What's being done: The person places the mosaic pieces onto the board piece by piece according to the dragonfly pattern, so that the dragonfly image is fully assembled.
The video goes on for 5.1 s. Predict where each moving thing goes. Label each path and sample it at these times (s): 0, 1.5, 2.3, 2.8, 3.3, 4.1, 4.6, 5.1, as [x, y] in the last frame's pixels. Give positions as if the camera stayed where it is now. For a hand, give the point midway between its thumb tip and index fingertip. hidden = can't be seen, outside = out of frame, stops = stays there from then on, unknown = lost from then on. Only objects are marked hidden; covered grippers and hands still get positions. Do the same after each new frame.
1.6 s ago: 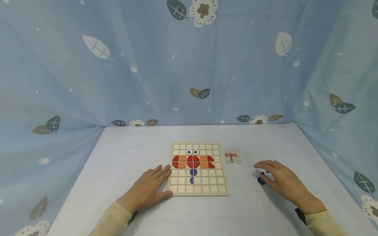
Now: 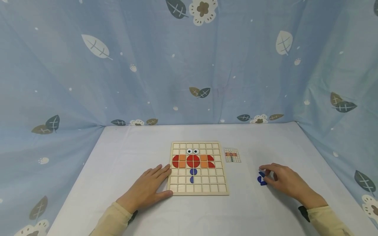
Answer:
blue semicircle mosaic piece: [262, 174] [261, 173] [253, 168] [228, 167] [204, 174] [196, 180] stops
right hand: [262, 176] [260, 177] [252, 172] [226, 171] [202, 177] [194, 184] stops

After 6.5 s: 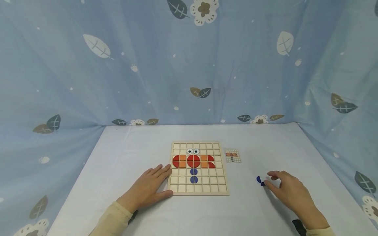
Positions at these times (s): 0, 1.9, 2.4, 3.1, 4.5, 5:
blue semicircle mosaic piece: [263, 184] [263, 185] [263, 186] [262, 182] [199, 179] [192, 187]
right hand: [267, 182] [261, 191] [263, 190] [262, 187] [198, 183] [190, 190]

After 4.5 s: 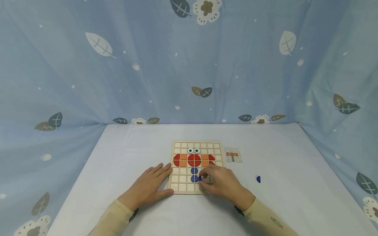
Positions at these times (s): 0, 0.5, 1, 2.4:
blue semicircle mosaic piece: [200, 178] [192, 186] stops
right hand: [199, 182] [190, 189] [191, 189] [212, 181]

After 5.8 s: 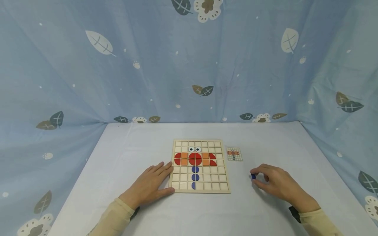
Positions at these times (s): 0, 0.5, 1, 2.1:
blue semicircle mosaic piece: [253, 176] [229, 172] [210, 176] [198, 185]
right hand: [252, 180] [227, 176] [208, 180] [195, 188]

